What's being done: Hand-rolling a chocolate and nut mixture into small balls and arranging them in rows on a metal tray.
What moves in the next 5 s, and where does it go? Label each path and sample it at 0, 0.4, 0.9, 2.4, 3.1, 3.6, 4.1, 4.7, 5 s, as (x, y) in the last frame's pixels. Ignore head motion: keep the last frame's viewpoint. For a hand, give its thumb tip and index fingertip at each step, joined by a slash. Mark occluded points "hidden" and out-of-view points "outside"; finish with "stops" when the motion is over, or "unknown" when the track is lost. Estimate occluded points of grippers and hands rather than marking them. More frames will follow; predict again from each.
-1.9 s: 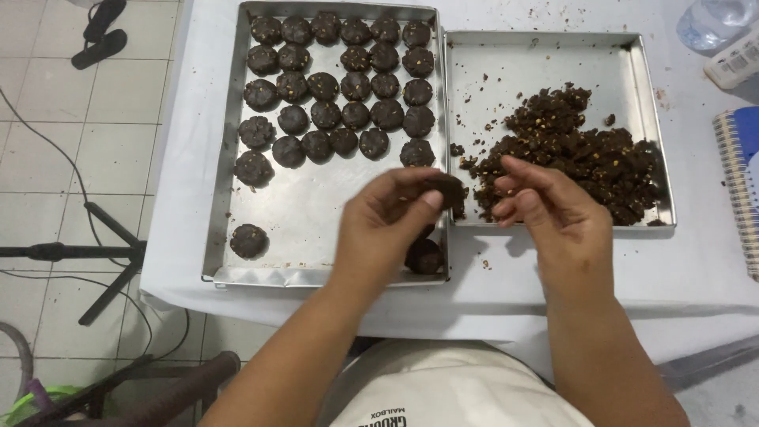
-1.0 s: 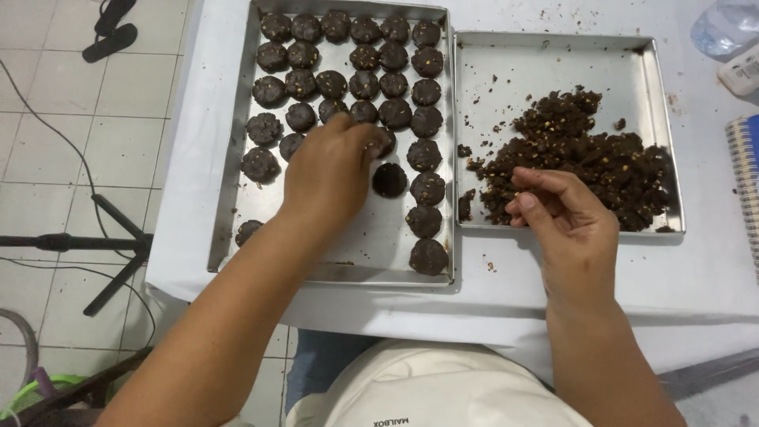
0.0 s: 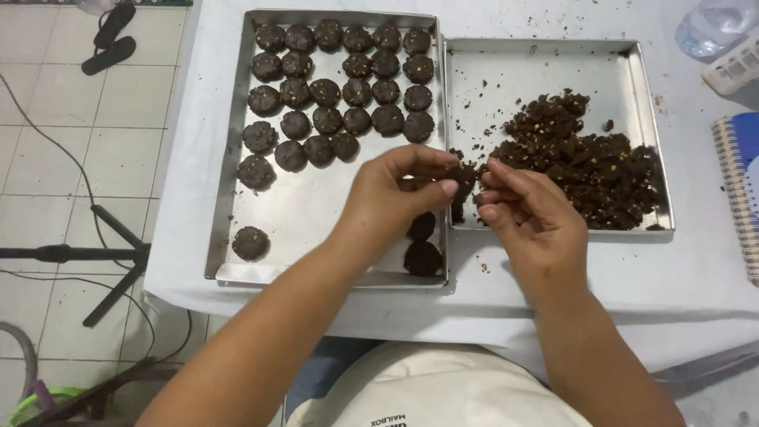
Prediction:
chocolate nut ball: (460, 178) (494, 199) (491, 195) (492, 208) (493, 210) (497, 206) (497, 209) (452, 168) (375, 136)
left hand: (456, 188)/(456, 164) (493, 202)/(489, 192) (500, 207)/(485, 175) (494, 213)/(487, 199) (497, 217)/(491, 203) (497, 218)/(488, 203) (497, 215)/(492, 205) (445, 172)/(441, 154) (377, 126)/(373, 113)
right hand: (484, 210)/(493, 167) (498, 205)/(508, 189) (492, 215)/(509, 180) (494, 225)/(507, 201) (498, 223)/(512, 199) (496, 222)/(512, 193) (497, 224)/(511, 201) (529, 207)/(548, 160) (529, 193)/(543, 159)

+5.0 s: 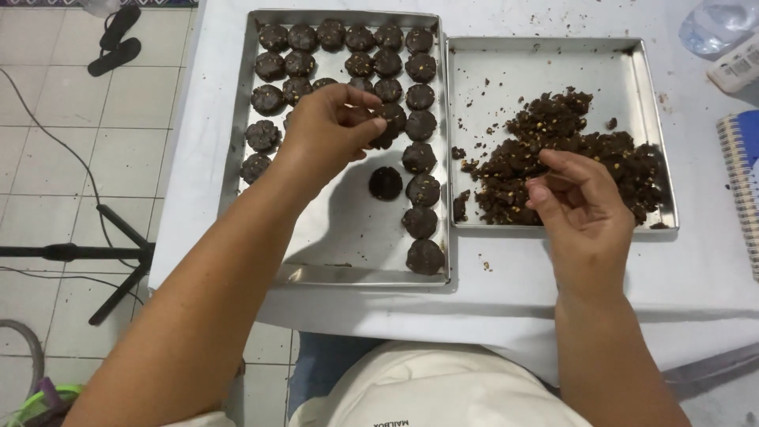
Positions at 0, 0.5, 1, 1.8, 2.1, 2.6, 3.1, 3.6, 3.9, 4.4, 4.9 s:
chocolate nut ball: (379, 133) (389, 151) (395, 154) (389, 153) stops
chocolate nut ball: (393, 117) (393, 117) (393, 117) (393, 117) (393, 119) (393, 112) (507, 191) (508, 202) (508, 204) (510, 202) (508, 211)
left hand: (382, 124)/(378, 111) (391, 146)/(389, 140) (374, 158)/(373, 171) (370, 101)/(381, 96) (397, 121)/(364, 120) (392, 120)/(388, 98) (502, 204)/(502, 185) (508, 209)/(509, 199) (506, 215)/(507, 200) (501, 207)/(501, 194) (505, 217)/(506, 203)
right hand: (533, 190)/(548, 156) (532, 194)/(545, 163) (530, 195)/(540, 164) (533, 197)/(542, 166) (532, 198)/(541, 167) (529, 199)/(539, 169) (511, 206)/(521, 182) (507, 213)/(522, 193) (518, 207)/(521, 190) (512, 220)/(533, 171) (510, 223)/(526, 201)

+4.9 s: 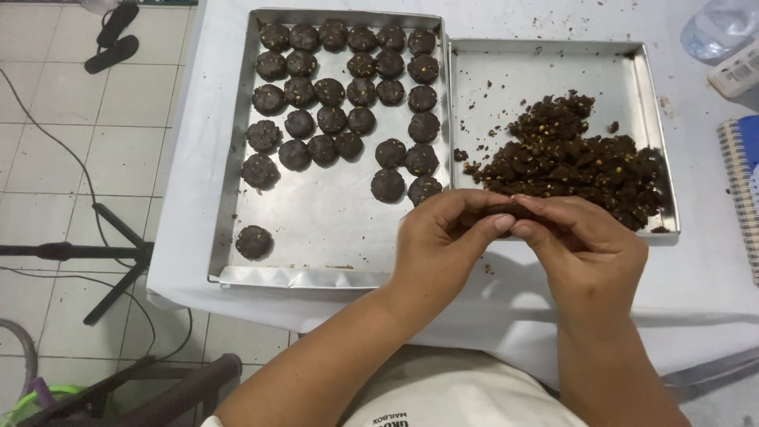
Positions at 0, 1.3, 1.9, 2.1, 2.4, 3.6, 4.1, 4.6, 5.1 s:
chocolate nut ball: (512, 213) (471, 172) (385, 117) (395, 122) stops
chocolate nut ball: (390, 93) (390, 93) (390, 93) (390, 93) (390, 93) (476, 153) (511, 209) stops
left hand: (509, 220)/(509, 205) (454, 179)/(457, 165) (383, 102)/(385, 101) (392, 109)/(389, 108) (393, 112)/(391, 102) (479, 171)/(480, 152) (508, 216)/(508, 206) (499, 222)/(504, 214) (500, 226)/(493, 206)
right hand: (513, 226)/(530, 203) (523, 214)/(549, 156) (534, 204)/(546, 166) (532, 204)/(543, 167) (531, 205)/(541, 169) (523, 211)/(539, 165) (513, 219)/(523, 198) (511, 221)/(514, 205) (499, 231)/(518, 178)

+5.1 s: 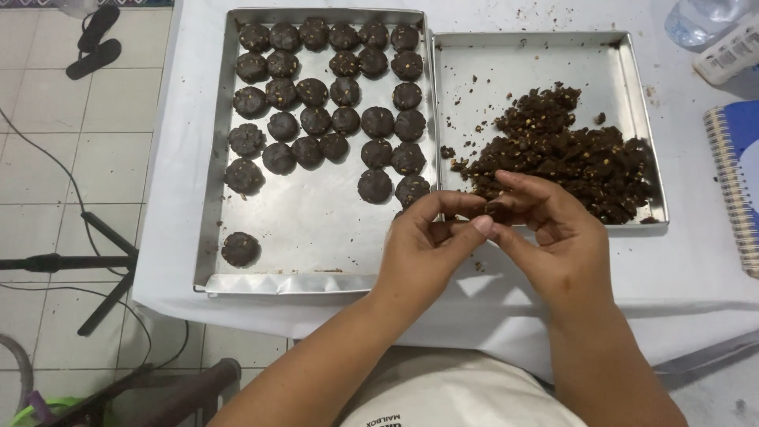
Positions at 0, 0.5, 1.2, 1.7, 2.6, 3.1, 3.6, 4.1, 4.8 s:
chocolate nut ball: (495, 211) (489, 222) (438, 196) (378, 224) (381, 221) (372, 220) stops
chocolate nut ball: (372, 62) (372, 62) (372, 62) (372, 62) (372, 62) (372, 62) (380, 60) (492, 155) (491, 182)
left hand: (486, 224)/(480, 204) (485, 226)/(481, 217) (430, 206)/(432, 185) (375, 222)/(365, 214) (375, 227)/(377, 215) (349, 95)/(350, 106) (383, 67)/(360, 43) (486, 169)/(484, 147) (488, 188)/(485, 171)
right hand: (486, 229)/(504, 176) (485, 239)/(500, 187) (447, 234)/(455, 164) (492, 186)/(497, 149) (493, 190)/(495, 157) (494, 193)/(494, 160) (494, 191)/(494, 159) (503, 184)/(515, 139) (500, 184)/(505, 171)

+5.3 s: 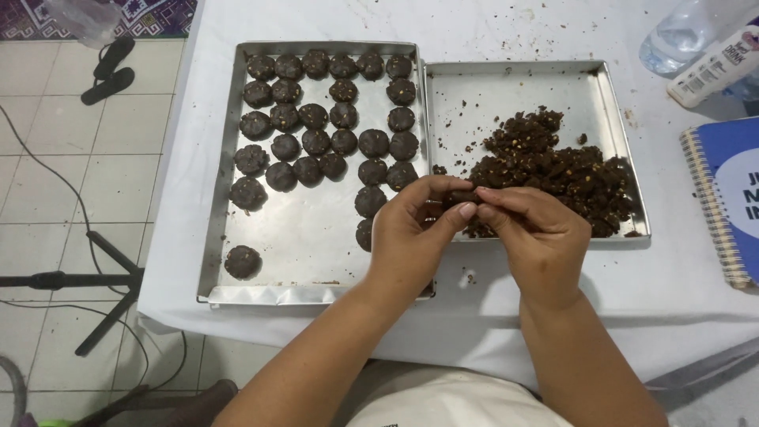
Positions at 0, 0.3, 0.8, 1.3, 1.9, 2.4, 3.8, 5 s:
chocolate nut ball: (467, 198) (457, 196) (470, 200) (465, 219) (467, 203) (473, 207) (472, 199) (464, 211)
left hand: (473, 203)/(468, 185) (468, 197)/(464, 183) (469, 199)/(467, 185) (475, 225)/(470, 209) (473, 208)/(466, 189) (480, 210)/(471, 195) (465, 204)/(461, 189) (474, 216)/(461, 186)
right hand: (481, 201)/(484, 194) (507, 186)/(510, 177) (475, 217)/(486, 187) (472, 229)/(480, 209) (472, 215)/(481, 187) (478, 212)/(479, 195) (480, 206)/(485, 190) (476, 218)/(481, 196)

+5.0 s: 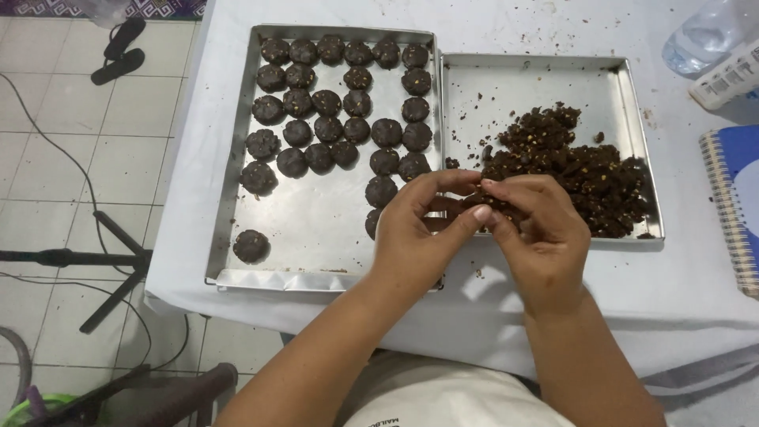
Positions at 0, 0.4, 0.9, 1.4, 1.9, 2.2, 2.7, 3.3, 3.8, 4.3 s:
chocolate nut ball: (482, 202) (478, 204) (471, 201) (475, 200) (470, 203) (468, 212) (408, 105) (387, 103) stops
left hand: (489, 209)/(477, 177) (480, 209)/(473, 195) (469, 202)/(462, 189) (471, 201)/(470, 186) (460, 207)/(456, 194) (468, 212)/(465, 204) (401, 114)/(396, 97) (392, 95)/(388, 86) (388, 98)/(391, 92) (389, 45)/(365, 51)
right hand: (490, 211)/(496, 189) (478, 213)/(488, 191) (472, 216)/(482, 187) (484, 205)/(489, 180) (463, 219)/(477, 177) (469, 221)/(477, 196) (501, 192)/(506, 163) (496, 202)/(496, 174) stops

